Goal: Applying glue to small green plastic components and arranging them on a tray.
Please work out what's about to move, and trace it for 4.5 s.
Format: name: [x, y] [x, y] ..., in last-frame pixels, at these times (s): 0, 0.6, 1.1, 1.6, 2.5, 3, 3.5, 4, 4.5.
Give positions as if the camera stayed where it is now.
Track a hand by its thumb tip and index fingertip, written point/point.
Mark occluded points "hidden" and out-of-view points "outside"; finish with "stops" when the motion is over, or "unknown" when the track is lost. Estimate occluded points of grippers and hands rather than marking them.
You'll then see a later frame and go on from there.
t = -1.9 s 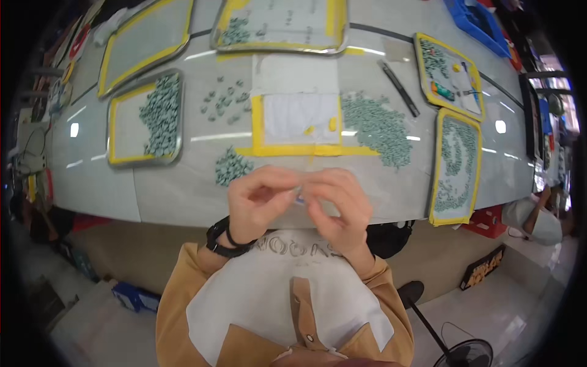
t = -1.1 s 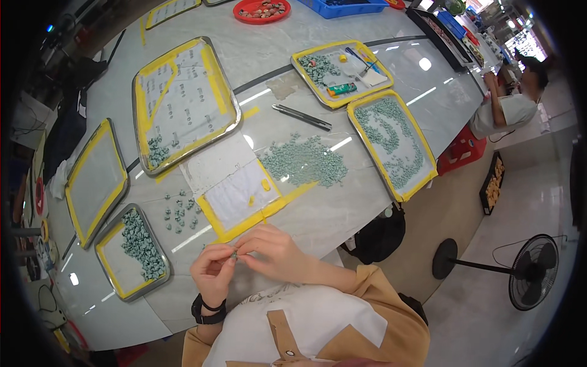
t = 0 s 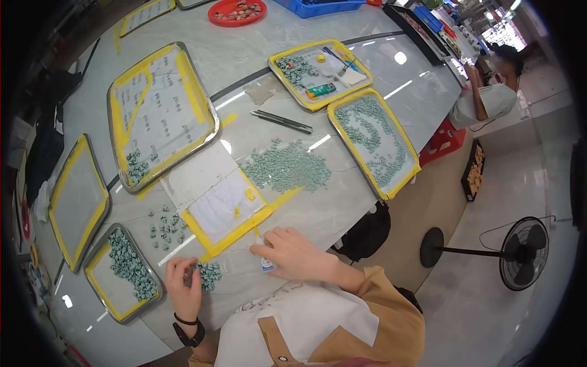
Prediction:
white glue bottle with yellow nozzle: [265, 257] [269, 264] [290, 269] [282, 244] [267, 273] [265, 272] [270, 270] [247, 238] [247, 238]
green plastic component: hidden [194, 264] [233, 265] [213, 261] [232, 259] [233, 260] [230, 261] [224, 265] [222, 266]
left hand: [196, 272]/[193, 261] [196, 269]/[193, 259] [230, 271]/[231, 261] [211, 268]/[211, 257] [233, 269]/[229, 253] [233, 269]/[229, 254] [230, 270]/[226, 254] [224, 272]/[219, 258] [222, 273]/[217, 259]
right hand: [274, 267]/[253, 246] [262, 270]/[254, 251] [271, 292]/[258, 262] [266, 250]/[264, 225] [259, 279]/[244, 266] [253, 277]/[242, 268] [259, 274]/[248, 261] [334, 189]/[336, 186] [330, 188]/[332, 188]

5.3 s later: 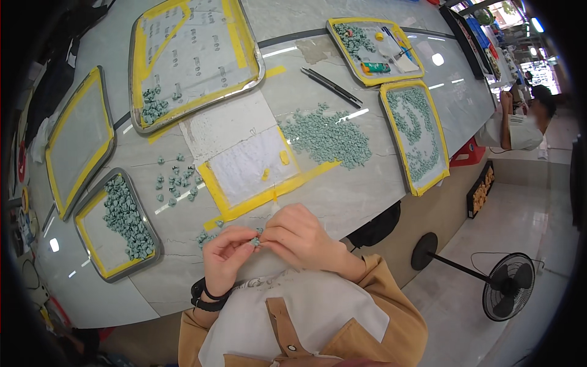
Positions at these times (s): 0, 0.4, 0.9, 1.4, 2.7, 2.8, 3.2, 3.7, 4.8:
white glue bottle with yellow nozzle: [276, 209] [276, 209] [276, 209] [276, 209] [276, 209] [276, 209] [276, 209] [276, 209] [287, 240]
left hand: [249, 247]/[253, 233] [250, 246]/[253, 234] [250, 243]/[255, 233] [251, 245]/[255, 232] [248, 248]/[249, 236] [248, 246]/[249, 234] [245, 244]/[245, 236] [183, 218]/[180, 203] [202, 239]/[202, 228]

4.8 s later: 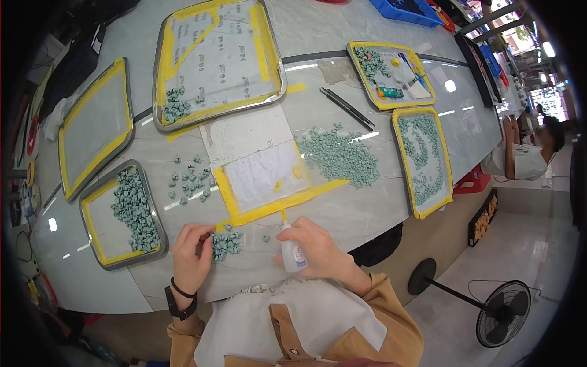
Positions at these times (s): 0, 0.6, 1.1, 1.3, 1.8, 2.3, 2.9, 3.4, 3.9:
white glue bottle with yellow nozzle: [292, 249] [298, 255] [315, 263] [308, 262] [300, 258] [303, 257] [286, 233] stops
green plastic component: hidden hidden [255, 235] [257, 238] [260, 237] [259, 238] [250, 238] [257, 245] [266, 247]
tiny green plastic piece: hidden hidden hidden hidden hidden hidden hidden [330, 180] [269, 246]
left hand: [208, 240]/[210, 229] [202, 233]/[205, 227] [250, 240]/[250, 221] [255, 247]/[254, 225] [258, 249]/[257, 231] [257, 249]/[256, 232] [250, 248]/[247, 232] [257, 254]/[254, 238] [258, 251]/[264, 238]
right hand: [279, 258]/[280, 235] [278, 265]/[282, 240] [317, 292]/[289, 246] [310, 282]/[277, 242] [292, 267]/[273, 246] [295, 268]/[275, 245] [331, 205]/[325, 195] [335, 183]/[337, 183] [280, 254]/[273, 248]

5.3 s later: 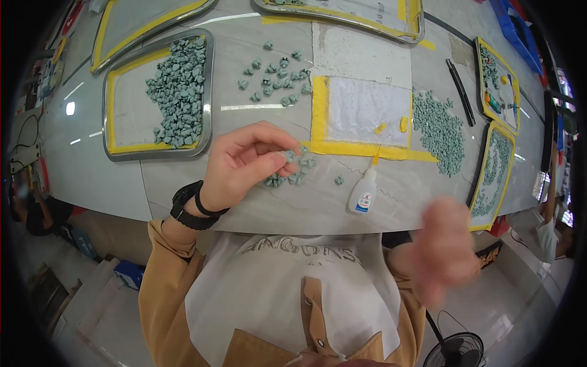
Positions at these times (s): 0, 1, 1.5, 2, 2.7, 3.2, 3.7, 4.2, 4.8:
green plastic component: [289, 156] [285, 177] [279, 167] [293, 163] [289, 158] [294, 159] [297, 158] [291, 156] [294, 154]
left hand: [274, 155]/[289, 142] [272, 171]/[286, 161] [268, 168]/[278, 155] [282, 173]/[293, 154] [279, 165]/[287, 148] [278, 162]/[289, 154] stops
right hand: [408, 276]/[416, 270] [292, 170]/[306, 162] [295, 169]/[305, 162] [300, 163]/[306, 159] [300, 160]/[305, 156] [304, 161]/[305, 156] [300, 165]/[307, 159] [301, 164]/[302, 156] [302, 162]/[303, 156]

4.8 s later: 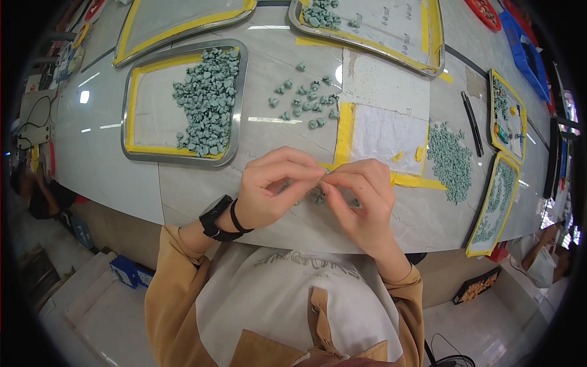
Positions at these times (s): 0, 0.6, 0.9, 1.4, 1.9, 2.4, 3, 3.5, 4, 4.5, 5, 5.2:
white glue bottle with yellow nozzle: hidden hidden hidden [383, 220] [387, 254] [370, 247] [373, 247] [373, 246] [378, 244] [372, 248] [373, 241] [371, 240]
left hand: [307, 184]/[318, 176] [308, 179]/[320, 168] [301, 156]/[312, 129] [281, 178]/[290, 172] [314, 190]/[320, 184] [304, 177]/[316, 169] [314, 187]/[328, 171] [319, 187]/[335, 169] [321, 187]/[337, 170] [313, 191]/[325, 173] [313, 194]/[327, 175] [313, 196]/[327, 176]
right hand: [329, 185]/[332, 180] [332, 181]/[330, 173] [356, 180]/[369, 156] [357, 229]/[381, 196] [345, 263]/[359, 213] [331, 251]/[346, 203] [342, 260]/[349, 203] [349, 259]/[354, 201] [363, 263]/[355, 198] [356, 274]/[342, 206] [350, 242]/[337, 204] [335, 234]/[335, 203]

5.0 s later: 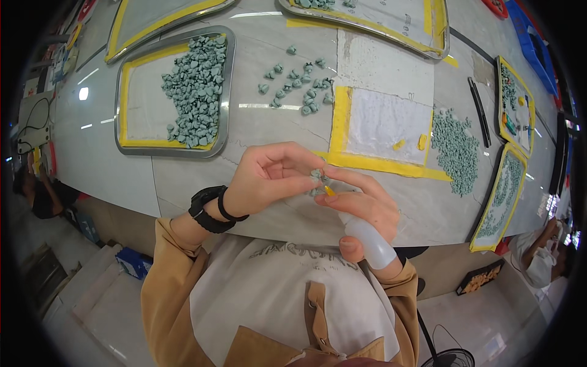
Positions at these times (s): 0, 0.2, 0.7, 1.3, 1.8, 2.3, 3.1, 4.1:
white glue bottle with yellow nozzle: [368, 239] [366, 238] [364, 231] [389, 203] stops
green plastic component: [316, 174] [315, 176] [311, 169] [317, 163] [302, 170] [304, 184] [315, 214] [320, 202]
tiny green plastic piece: hidden hidden hidden hidden [457, 184] [450, 198] [316, 210] [329, 199]
left hand: [306, 186]/[320, 166] [305, 188]/[319, 167] [301, 181]/[313, 159] [309, 176]/[318, 155] [292, 175]/[303, 160] [296, 189]/[310, 172] [304, 219]/[327, 196] [308, 209]/[328, 193]
right hand: [342, 241]/[330, 198] [325, 231]/[327, 197] [336, 228]/[328, 190] [429, 194]/[434, 175] [458, 190]/[463, 187] [443, 199]/[456, 200] [328, 203]/[328, 196] [336, 201]/[345, 198]

